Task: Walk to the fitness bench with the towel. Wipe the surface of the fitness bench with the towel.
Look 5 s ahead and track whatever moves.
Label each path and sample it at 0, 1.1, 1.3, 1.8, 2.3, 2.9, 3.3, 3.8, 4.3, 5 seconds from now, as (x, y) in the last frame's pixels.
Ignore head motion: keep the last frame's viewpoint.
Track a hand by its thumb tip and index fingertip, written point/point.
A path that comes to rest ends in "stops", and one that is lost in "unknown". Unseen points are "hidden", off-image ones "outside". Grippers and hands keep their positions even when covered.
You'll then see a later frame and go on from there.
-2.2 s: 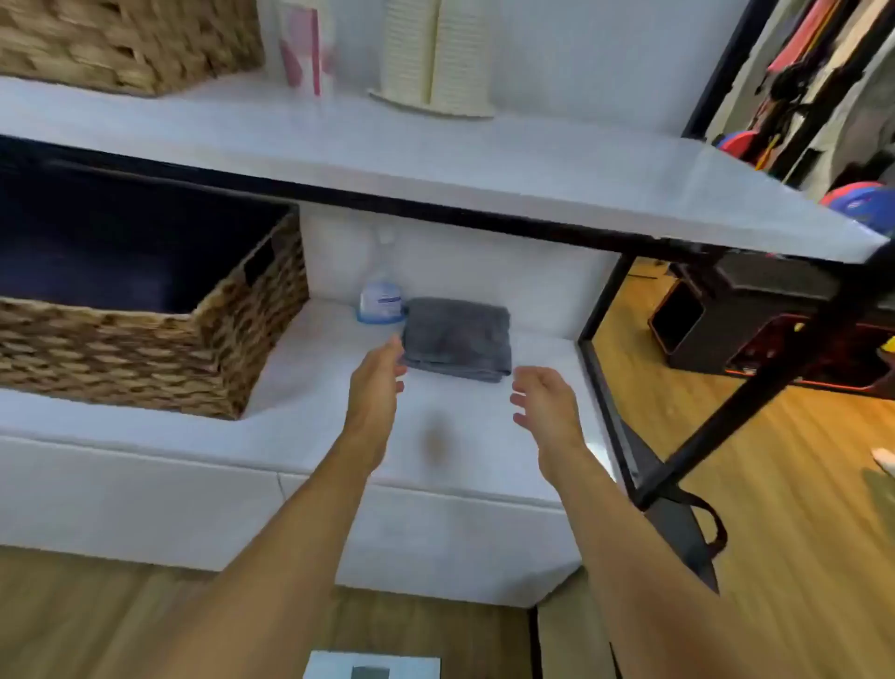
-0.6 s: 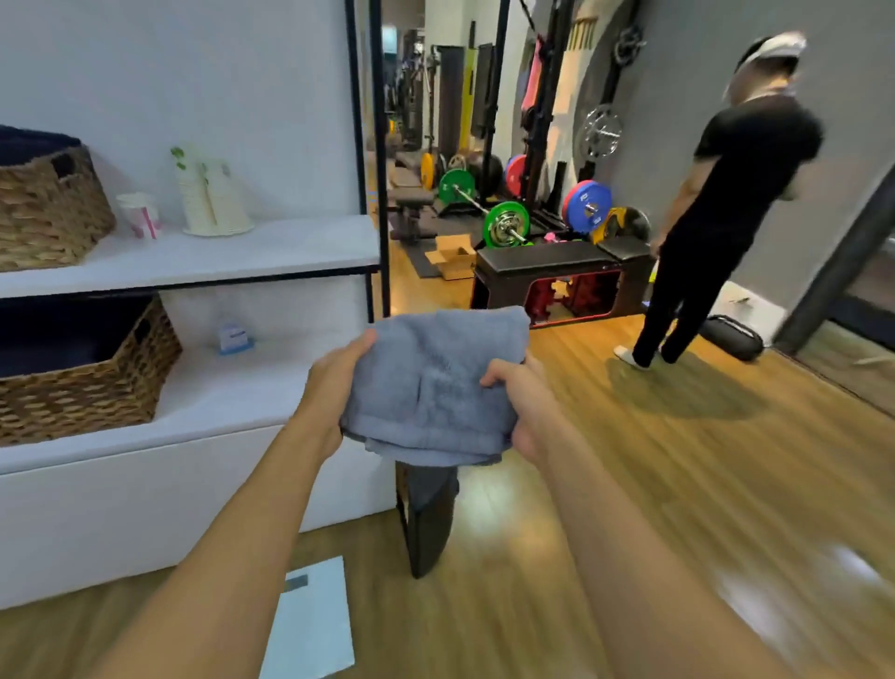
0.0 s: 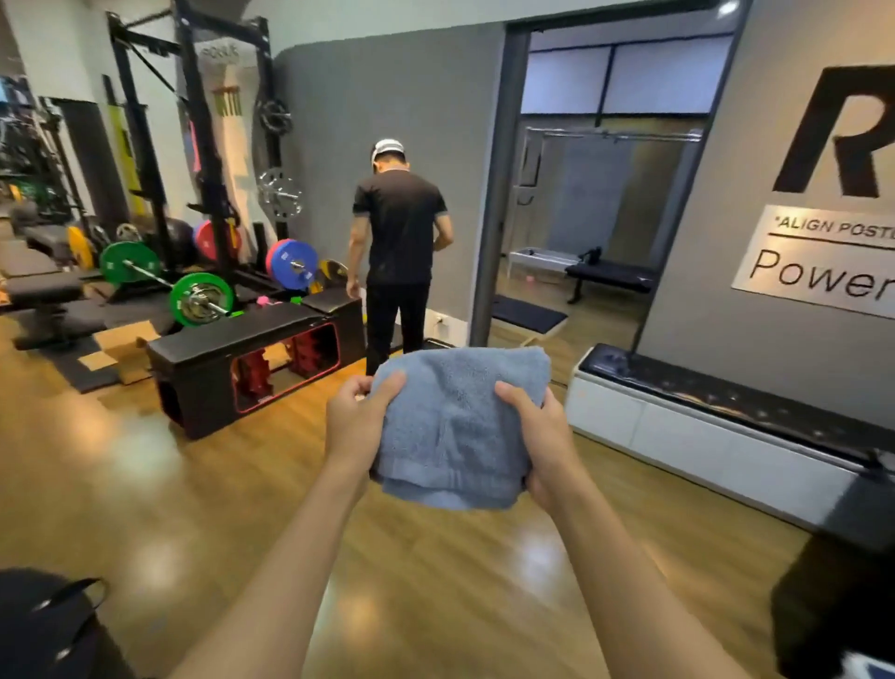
folded blue-gray towel: (459, 426) (571, 239) (576, 233) (576, 222) (589, 215) (606, 214) (614, 216) (612, 221) (599, 241) (583, 262)
left hand: (400, 374)/(393, 391) (555, 220)/(551, 228) (561, 218)/(558, 225) (565, 211)/(562, 217) (581, 206)/(579, 211) (599, 207)/(596, 211) (607, 213)/(604, 217) (603, 227)/(602, 228) (584, 246)/(584, 247) (572, 261)/(573, 263)
right hand: (493, 383)/(500, 378) (588, 229)/(589, 230) (591, 225)/(593, 226) (588, 217)/(589, 218) (599, 210)/(600, 210) (613, 211)/(614, 212) (619, 212)/(621, 213) (615, 219)/(617, 219) (601, 240)/(602, 240) (579, 262)/(581, 263)

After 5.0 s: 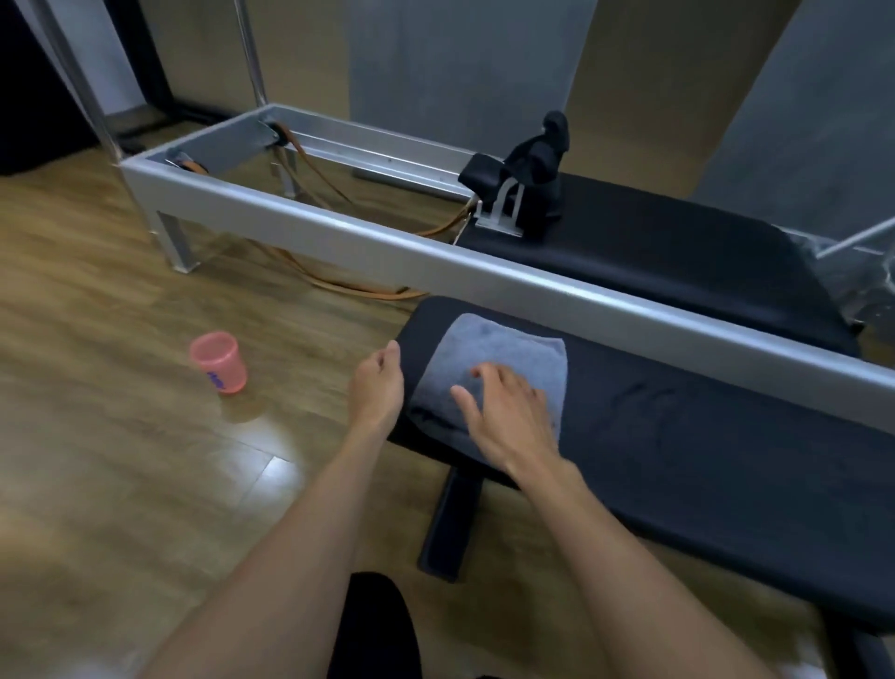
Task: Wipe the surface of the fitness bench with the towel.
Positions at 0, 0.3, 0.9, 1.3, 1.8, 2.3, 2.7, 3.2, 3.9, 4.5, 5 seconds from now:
folded blue-gray towel: (491, 392) (500, 389) (490, 385) (465, 405) (478, 328) (441, 409) (492, 371) (530, 391) (568, 349) (598, 456) (612, 367)
left hand: (392, 342)/(407, 360) (445, 324)/(444, 336) (418, 314)/(405, 316) (406, 292)/(427, 321) (394, 283)/(421, 312) (394, 294)/(416, 325) (443, 280)/(446, 302) (450, 314)/(453, 300) (496, 315)/(497, 310) (519, 319)/(520, 314) (546, 318)/(532, 338)
right hand: (455, 385)/(471, 376) (458, 360)/(478, 336) (435, 369)/(470, 349) (408, 390)/(439, 365) (434, 303)/(451, 290) (382, 407)/(409, 371) (449, 355)/(461, 328) (487, 375)/(501, 352) (534, 317)/(544, 323) (549, 432)/(570, 402) (581, 341)/(588, 340)

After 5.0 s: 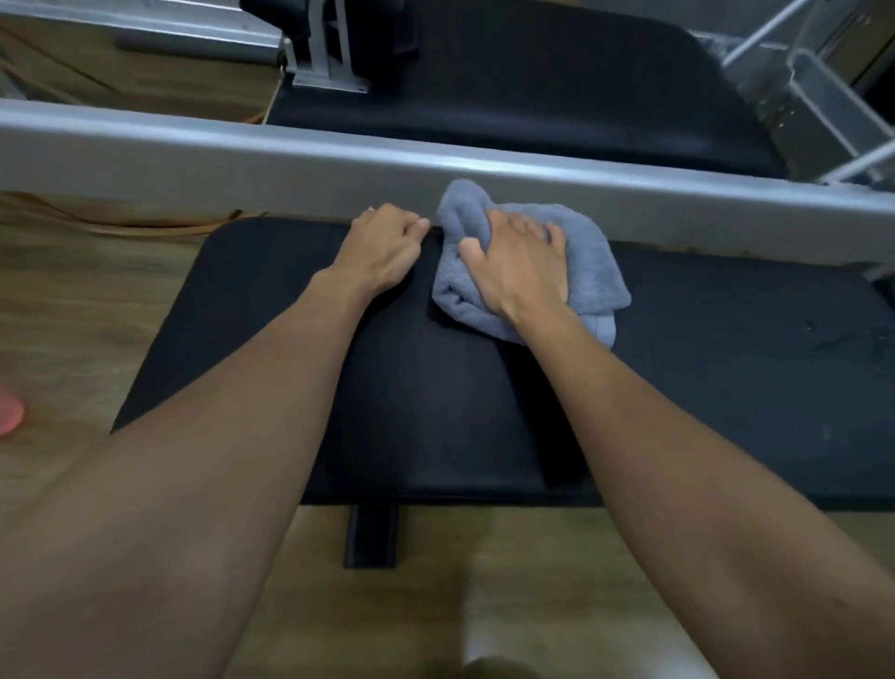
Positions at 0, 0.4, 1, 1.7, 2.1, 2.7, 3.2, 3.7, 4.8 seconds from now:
folded blue-gray towel: (529, 269) (610, 410) (598, 276) (645, 327) (654, 299) (712, 325) (764, 368) (761, 314) (796, 294)
left hand: (419, 215)/(407, 252) (480, 225)/(460, 244) (483, 232)/(464, 242) (537, 224)/(513, 244) (542, 235)/(515, 250) (592, 220)/(581, 256) (613, 245)/(584, 244) (642, 233)/(613, 259) (692, 237)/(667, 268)
right hand: (478, 241)/(488, 236) (545, 415)/(554, 353) (542, 262)/(544, 243) (580, 325)/(585, 280) (606, 301)/(592, 268) (657, 323)/(651, 287) (714, 376)/(697, 332) (707, 305)/(703, 276) (744, 269)/(734, 248)

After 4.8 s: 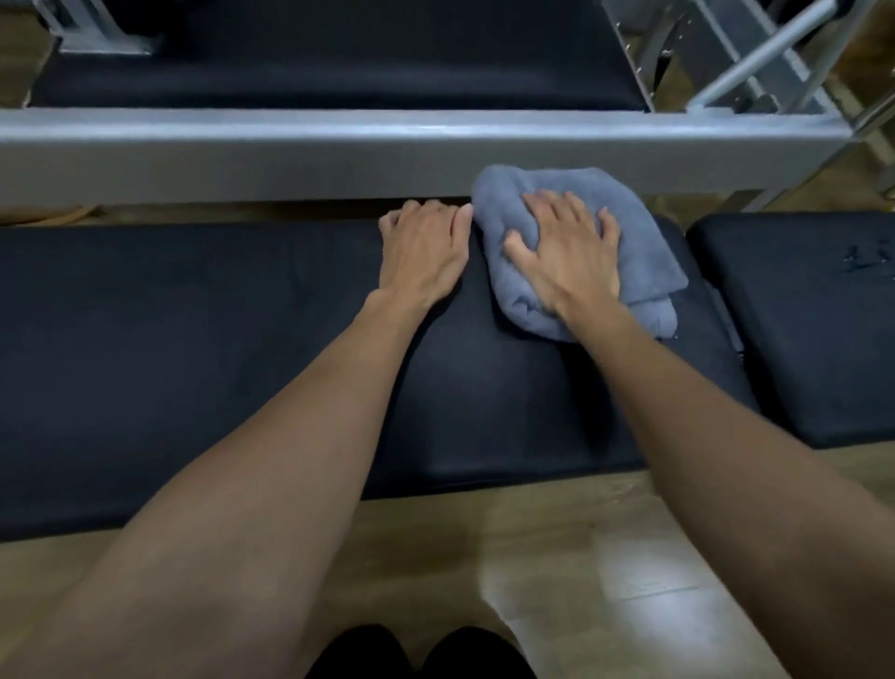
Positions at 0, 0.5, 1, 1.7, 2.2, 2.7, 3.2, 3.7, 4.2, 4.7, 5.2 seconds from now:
folded blue-gray towel: (578, 255) (629, 361) (630, 266) (709, 371) (660, 246) (733, 350) (685, 250) (757, 365) (693, 246) outside (827, 268)
left hand: (457, 205)/(452, 238) (470, 224)/(459, 227) (497, 224)/(488, 218) (511, 240)/(499, 224) (525, 247)/(514, 219) (584, 267)/(567, 247) (573, 257)/(560, 241) (609, 270)/(595, 251) (611, 247)/(590, 222) (703, 242)/(679, 223) (721, 236)/(707, 218)
right hand: (515, 235)/(526, 208) (581, 382)/(576, 317) (555, 253)/(572, 214) (633, 370)/(647, 319) (608, 220)/(604, 215) (687, 354)/(664, 322) (625, 232)/(628, 201) (702, 379)/(681, 328) (641, 223)/(636, 214) outside (749, 238)/(757, 200)

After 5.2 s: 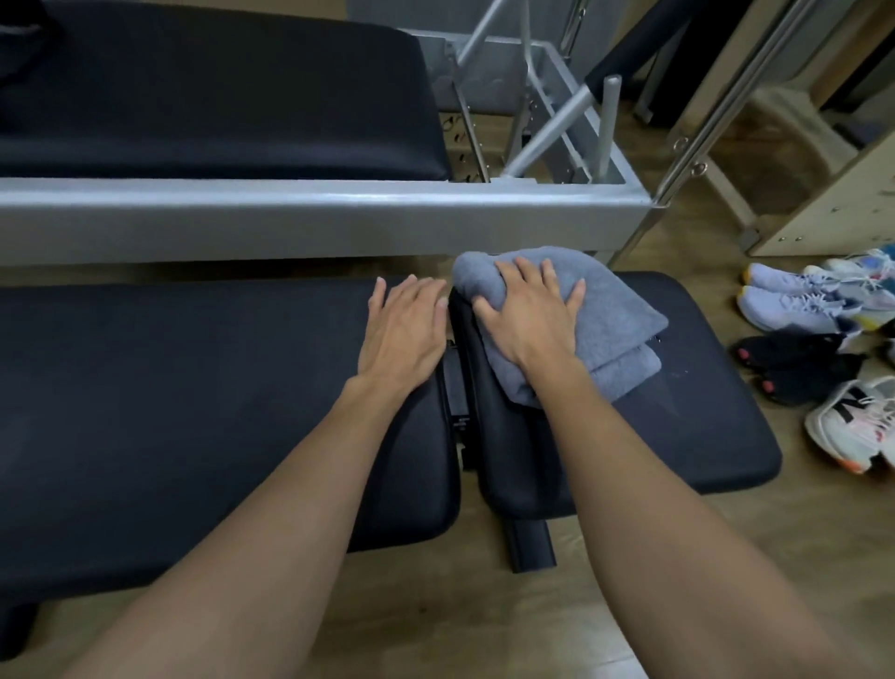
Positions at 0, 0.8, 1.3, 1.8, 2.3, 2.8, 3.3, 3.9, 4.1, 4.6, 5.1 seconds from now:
folded blue-gray towel: (562, 326) (551, 318) (582, 406) (615, 316) (680, 406) (662, 311) (705, 351) (571, 410) (551, 352) (544, 343) (670, 190)
left hand: (438, 297)/(441, 278) (445, 297)/(436, 269) (451, 302)/(448, 293) (498, 275)/(497, 278) (548, 302)/(542, 291) (549, 292)/(544, 287) (554, 290)/(548, 295) (522, 247)/(535, 265) (483, 244)/(491, 252) (495, 288)/(464, 255) (576, 190)/(624, 140)
right hand: (481, 297)/(500, 261) (476, 298)/(483, 273) (514, 401)/(521, 357) (556, 286)/(559, 273) (619, 387)/(621, 355) (602, 285)/(605, 267) (679, 341)/(681, 302) (487, 421)/(495, 368) (477, 344)/(485, 295) (575, 299)/(608, 289) (709, 231)/(724, 188)

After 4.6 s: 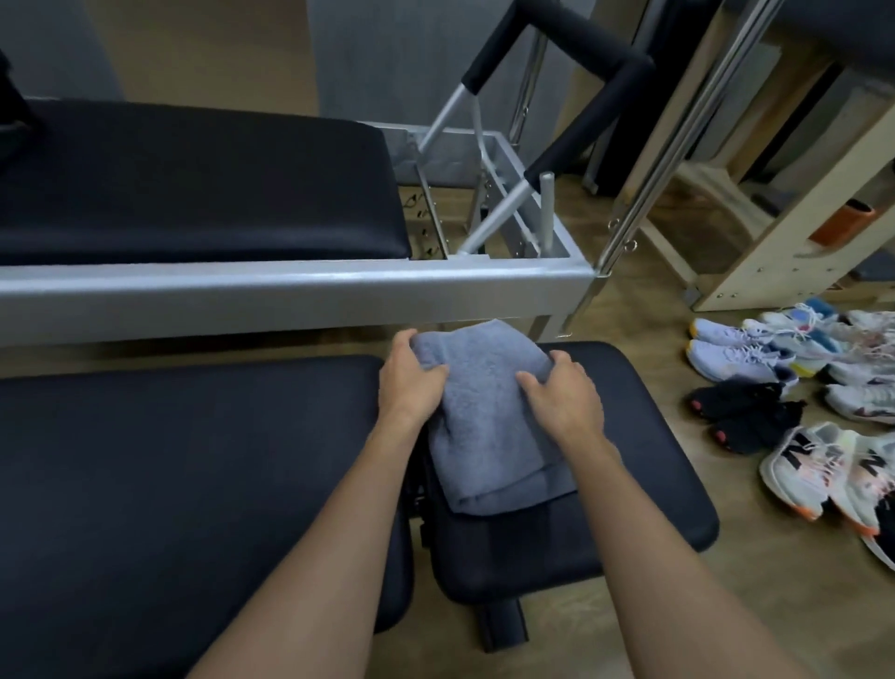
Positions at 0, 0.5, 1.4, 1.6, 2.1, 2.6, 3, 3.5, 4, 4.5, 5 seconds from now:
folded blue-gray towel: (495, 416) (581, 292) (532, 439) (499, 377) (517, 481) (517, 388) (575, 462) (580, 382) (640, 469) (608, 374) (669, 482)
left hand: (446, 367)/(417, 336) (499, 296)/(534, 257) (428, 331)/(439, 340) (417, 318)/(416, 304) (409, 361)/(414, 361) (411, 346)/(418, 368) (415, 355)/(416, 366) (482, 333)/(483, 344) (495, 346)/(487, 354) (496, 345)/(487, 355) (510, 354)/(499, 366)
right hand: (521, 374)/(552, 361) (621, 321)/(629, 286) (453, 439)/(471, 380) (424, 366)/(442, 328) (441, 495)/(450, 430) (453, 378)/(467, 340) (512, 468)/(516, 411) (519, 369)/(530, 336) (582, 469)/(587, 417) (553, 354)/(558, 329) (634, 480)/(628, 424)

